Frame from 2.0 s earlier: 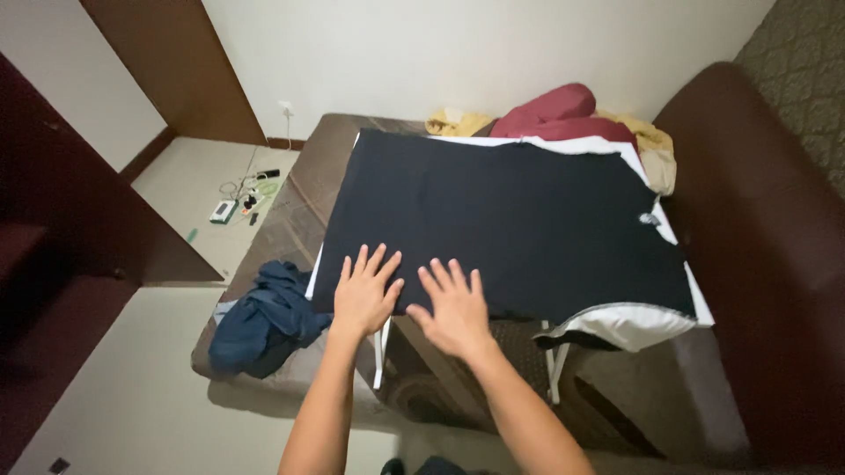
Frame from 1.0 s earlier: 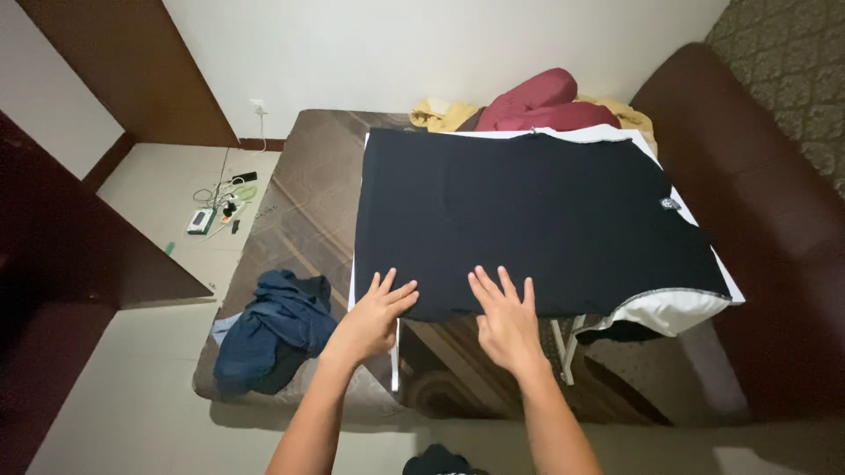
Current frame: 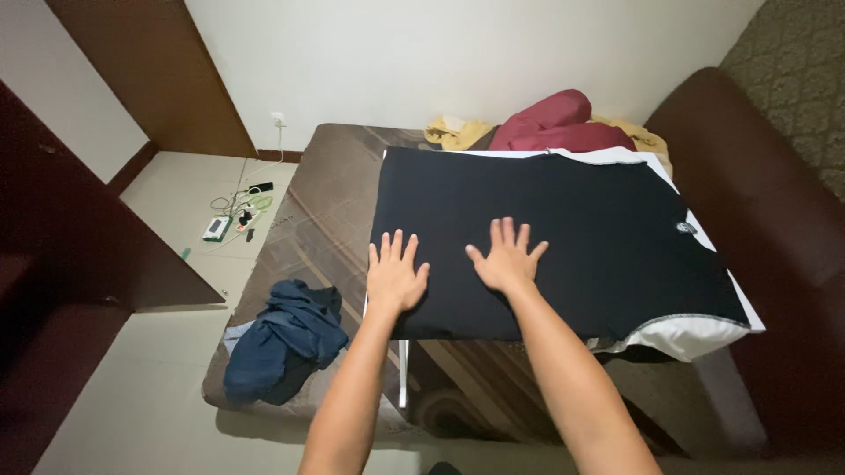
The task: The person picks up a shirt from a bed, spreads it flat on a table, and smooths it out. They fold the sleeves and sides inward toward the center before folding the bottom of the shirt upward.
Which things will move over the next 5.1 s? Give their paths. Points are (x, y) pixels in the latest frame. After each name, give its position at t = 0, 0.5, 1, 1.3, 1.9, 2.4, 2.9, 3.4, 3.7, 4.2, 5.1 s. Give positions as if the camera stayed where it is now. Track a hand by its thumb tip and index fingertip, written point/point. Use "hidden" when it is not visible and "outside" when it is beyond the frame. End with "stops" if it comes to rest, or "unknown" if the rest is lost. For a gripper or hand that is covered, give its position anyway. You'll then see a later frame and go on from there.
left hand: (426, 265)/(411, 234) (420, 263)/(409, 234) (422, 264)/(408, 235) (424, 262)/(412, 232) (510, 289)/(504, 253) (587, 298)/(569, 264) (609, 299)/(588, 263) (583, 295)/(564, 261) (585, 293)/(566, 258) (663, 284)/(652, 246) (664, 249)/(640, 219)
right hand: (463, 253)/(487, 220) (441, 266)/(459, 231) (489, 281)/(513, 245) (565, 275)/(604, 258) (592, 284)/(620, 256) (666, 277)/(708, 255) (663, 299)/(694, 265) (627, 320)/(639, 276) (643, 306)/(660, 267) (679, 279)/(697, 248) (673, 232)/(680, 213)

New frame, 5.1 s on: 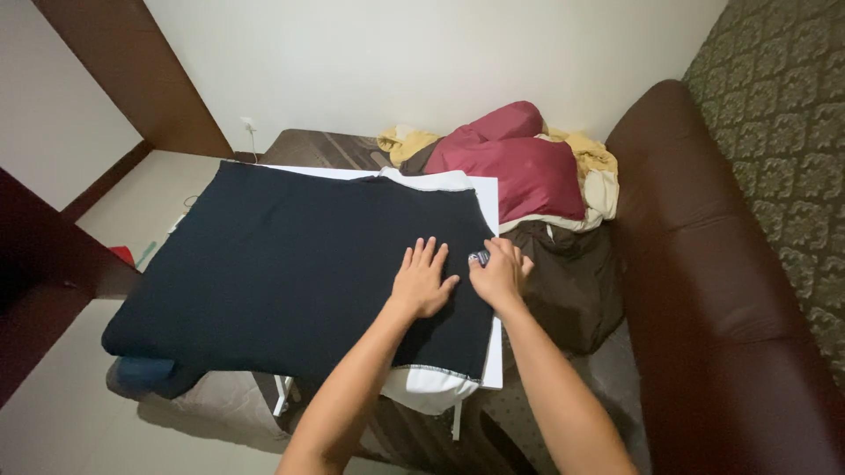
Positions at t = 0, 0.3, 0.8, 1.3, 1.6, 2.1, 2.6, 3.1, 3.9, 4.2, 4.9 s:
left hand: (456, 276)/(442, 242) (450, 268)/(447, 237) (450, 245)/(452, 226) (463, 232)/(460, 202) (466, 229)/(462, 198) (465, 228)/(461, 201) (469, 232)/(464, 203) (451, 300)/(445, 263) (360, 397)/(386, 377) (352, 386)/(371, 375) (341, 377)/(355, 359)
right hand: (473, 259)/(487, 240) (442, 266)/(447, 235) (465, 239)/(486, 210) (474, 222)/(487, 203) (470, 219)/(477, 199) (466, 221)/(472, 193) (488, 240)/(505, 213) (453, 300)/(458, 264) (480, 401)/(472, 365) (480, 392)/(477, 356) (460, 368)/(466, 354)

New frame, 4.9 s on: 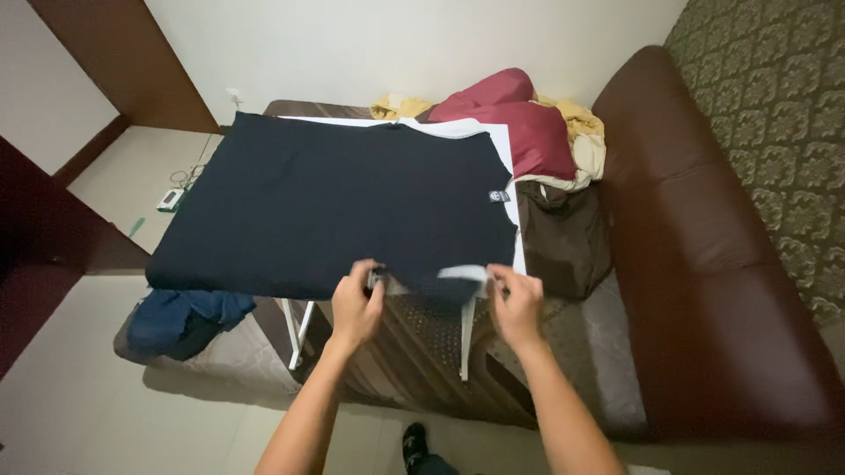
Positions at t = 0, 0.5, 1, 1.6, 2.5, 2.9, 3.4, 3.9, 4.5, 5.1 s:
black shirt with white sleeves: (346, 205) (346, 198) (344, 202) (342, 202) (338, 199) (340, 195) (342, 195) (343, 192) (339, 196) (358, 192)
left hand: (377, 289)/(390, 271) (391, 260)/(384, 240) (381, 251)/(387, 228) (385, 245)/(385, 235) (410, 230)/(413, 207) (465, 242)/(464, 212) (455, 243)/(446, 214) (395, 250)/(370, 221) (340, 271)/(328, 269) (319, 269)/(314, 263)
right hand: (482, 281)/(487, 270) (475, 258)/(493, 232) (462, 252)/(446, 222) (461, 237)/(458, 229) (482, 231)/(496, 206) (502, 245)/(512, 231) (492, 239)/(502, 227) (462, 256)/(481, 220) (465, 261)/(481, 225) (347, 274)/(349, 259)

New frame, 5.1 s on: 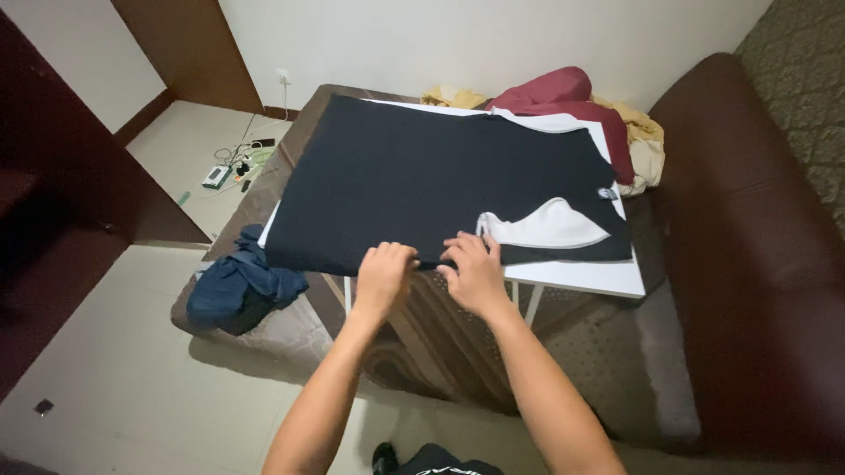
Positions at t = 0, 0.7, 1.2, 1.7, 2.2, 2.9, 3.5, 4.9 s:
black shirt with white sleeves: (442, 189) (443, 180) (440, 168) (437, 172) (424, 171) (427, 168) (428, 179) (438, 184)
left hand: (415, 262)/(412, 255) (329, 234)/(332, 222) (294, 217)/(270, 195) (285, 200)/(285, 180) (290, 188)/(288, 178) (298, 188)/(292, 169) (410, 219)/(411, 211) (461, 215)/(456, 201)
right hand: (442, 268)/(445, 254) (424, 241)/(432, 240) (381, 226)/(388, 227) (373, 209)/(380, 214) (374, 200)/(379, 208) (398, 206)/(404, 210) (486, 233)/(477, 220) (568, 218)/(570, 200)

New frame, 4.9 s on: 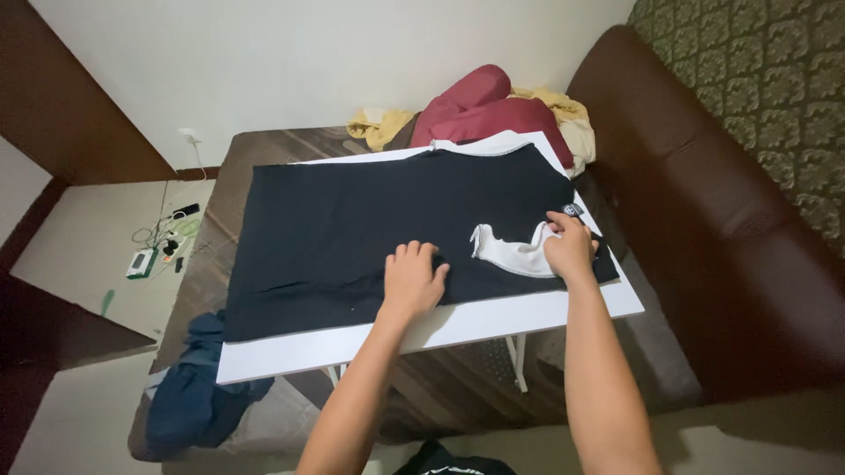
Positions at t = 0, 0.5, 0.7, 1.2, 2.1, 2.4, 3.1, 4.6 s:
left hand: (445, 267)/(435, 252) (494, 242)/(481, 231) (481, 233)/(478, 222) (483, 232)/(463, 225) (363, 279)/(361, 277) (341, 277)/(334, 273) (278, 283)/(280, 276) (359, 302)/(359, 272)
right hand: (550, 237)/(546, 216) (537, 231)/(545, 226) (535, 234)/(542, 225) (552, 237)/(562, 224) (416, 296)/(411, 278) (386, 294)/(388, 273) (349, 299)/(343, 279) (389, 266)/(397, 259)

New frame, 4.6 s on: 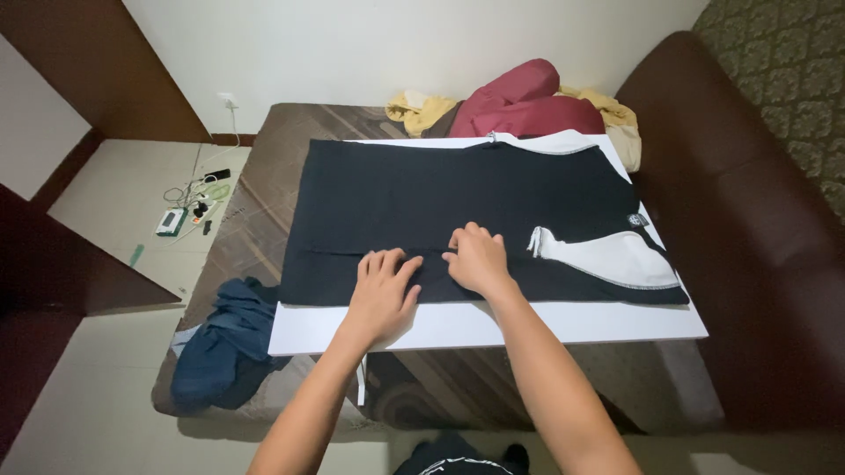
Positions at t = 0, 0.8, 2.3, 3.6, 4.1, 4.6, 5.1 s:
left hand: (418, 291)/(419, 260) (388, 281)/(359, 245) (524, 291)/(508, 255) (555, 298)/(564, 260) (538, 282)/(547, 257) (537, 296)/(547, 266) (474, 295)/(478, 254)
right hand: (445, 257)/(453, 251) (425, 242)/(433, 242) (553, 238)/(543, 230) (591, 299)/(582, 254) (625, 294)/(596, 258) (596, 297)/(588, 263) (565, 296)/(554, 255)

